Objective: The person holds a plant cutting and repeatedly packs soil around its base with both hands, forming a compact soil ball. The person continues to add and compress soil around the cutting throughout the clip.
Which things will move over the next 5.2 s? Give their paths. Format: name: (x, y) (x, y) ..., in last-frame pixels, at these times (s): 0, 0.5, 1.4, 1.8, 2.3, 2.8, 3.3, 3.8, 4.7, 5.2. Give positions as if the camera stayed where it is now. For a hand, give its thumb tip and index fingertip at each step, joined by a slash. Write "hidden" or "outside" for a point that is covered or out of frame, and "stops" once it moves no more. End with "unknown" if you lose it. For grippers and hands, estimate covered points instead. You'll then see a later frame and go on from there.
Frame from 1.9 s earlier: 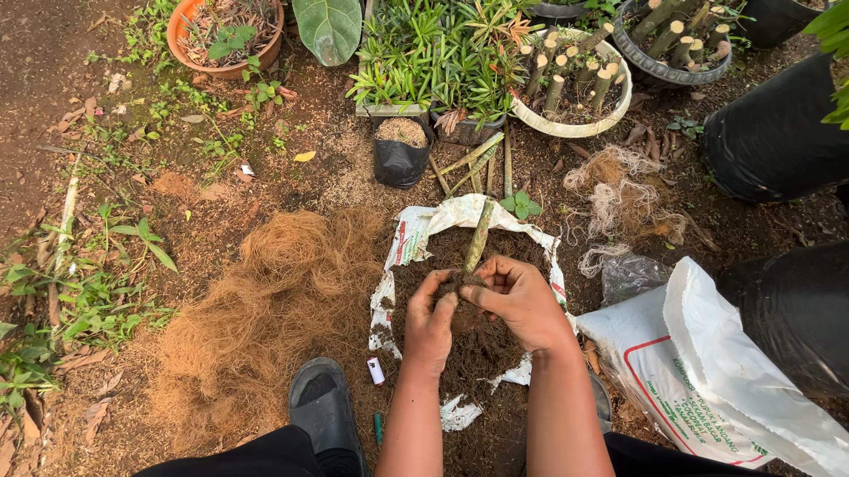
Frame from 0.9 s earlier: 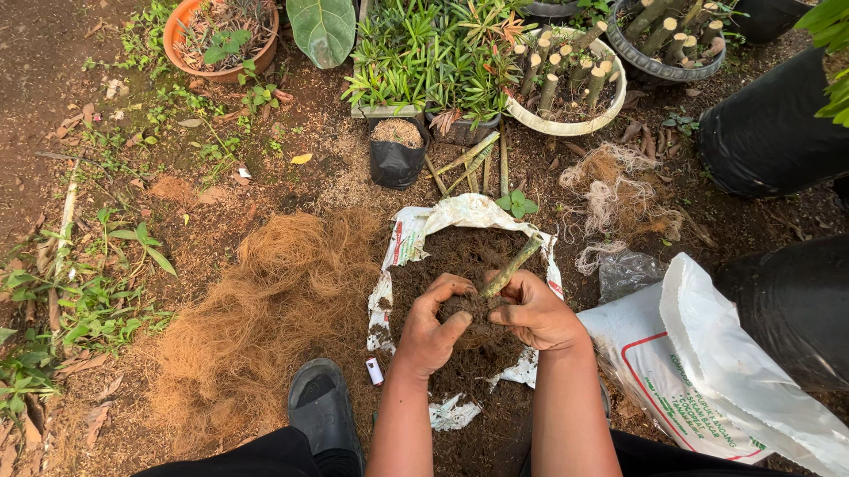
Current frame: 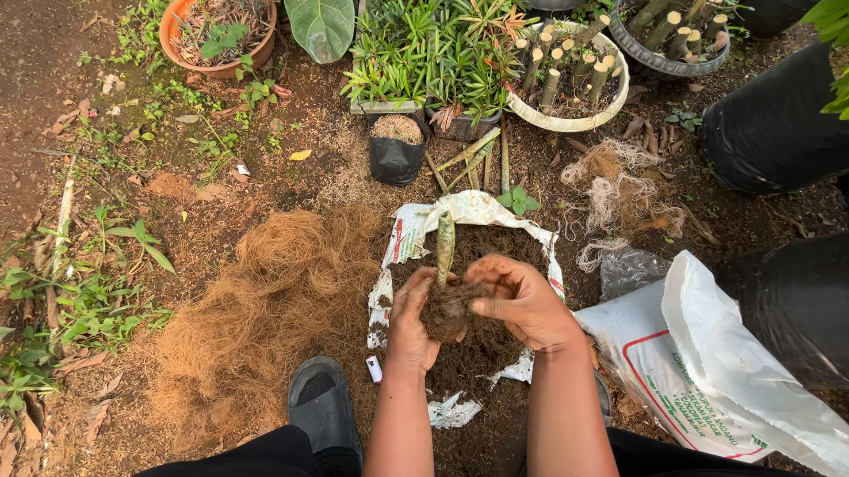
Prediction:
plant cutting with soil ball: (446, 289) (454, 268) (456, 282) (440, 291) (422, 300) (416, 277) (422, 288) (432, 284) (440, 282) (426, 283)
left hand: (428, 280)/(440, 280) (465, 299)/(448, 261) (453, 307)/(451, 279) (439, 309)/(442, 277) (418, 312)/(437, 288) (393, 275)/(416, 257) (401, 272)/(420, 267) (412, 269)/(433, 266) (427, 276)/(436, 267) (401, 270)/(423, 255)
right hand: (476, 306)/(473, 275) (486, 267)/(484, 258) (472, 301)/(464, 287) (468, 299)/(462, 283) (497, 288)/(486, 279) (489, 285)/(498, 278) (432, 274)/(419, 256) (438, 295)/(435, 252) (441, 293)/(439, 261) (456, 264)/(431, 240)

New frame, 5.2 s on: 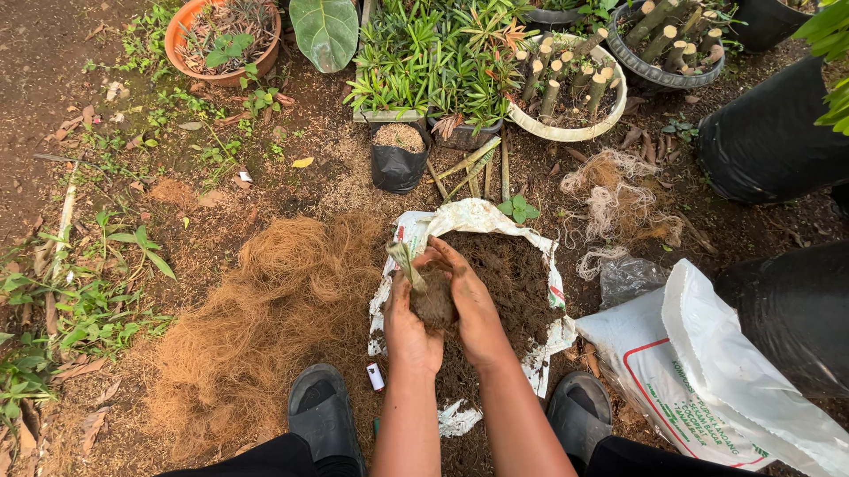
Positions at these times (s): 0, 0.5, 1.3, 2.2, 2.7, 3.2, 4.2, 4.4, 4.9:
plant cutting with soil ball: (426, 288) (447, 300) (442, 284) (450, 281) (452, 291) (455, 287) (414, 292) (426, 292) (437, 294)
left hand: (401, 275)/(423, 259) (418, 280)/(420, 276) (429, 281)/(436, 266) (431, 280)/(439, 275) (440, 286)/(453, 274) (433, 289)/(447, 280) (404, 283)/(410, 272) (452, 293)/(439, 284) (465, 305)/(446, 293)
right hand: (456, 268)/(431, 245) (445, 274)/(422, 267) (458, 273)/(440, 265) (466, 275)/(443, 275) (471, 268)/(445, 285) (474, 277)/(444, 279) (434, 290)/(417, 270) (456, 291)/(435, 281) (491, 324)/(505, 318)

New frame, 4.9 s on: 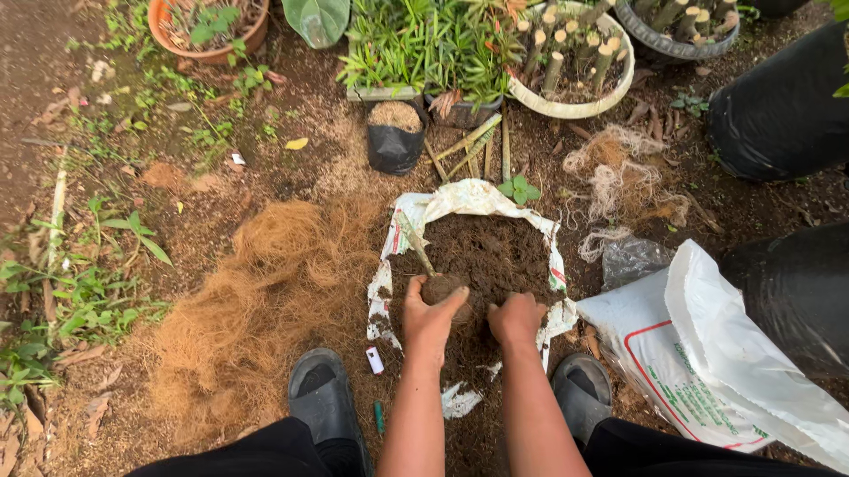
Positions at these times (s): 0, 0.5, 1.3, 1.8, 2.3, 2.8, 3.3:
plant cutting with soil ball: (436, 281) (434, 277) (434, 263) (425, 259) (435, 265) (424, 267) (420, 266)
left hand: (465, 291)/(445, 280) (460, 291)/(433, 270) (437, 275)/(425, 250) (442, 274)/(419, 247) (420, 273)/(426, 256) (425, 288)/(433, 263) (410, 279)/(426, 262)
right hand: (492, 309)/(507, 303) (501, 308)/(506, 295) (466, 255)/(461, 244) (457, 280)/(457, 269) (471, 284)/(461, 269) (440, 291)/(440, 240) (432, 298)/(427, 246)

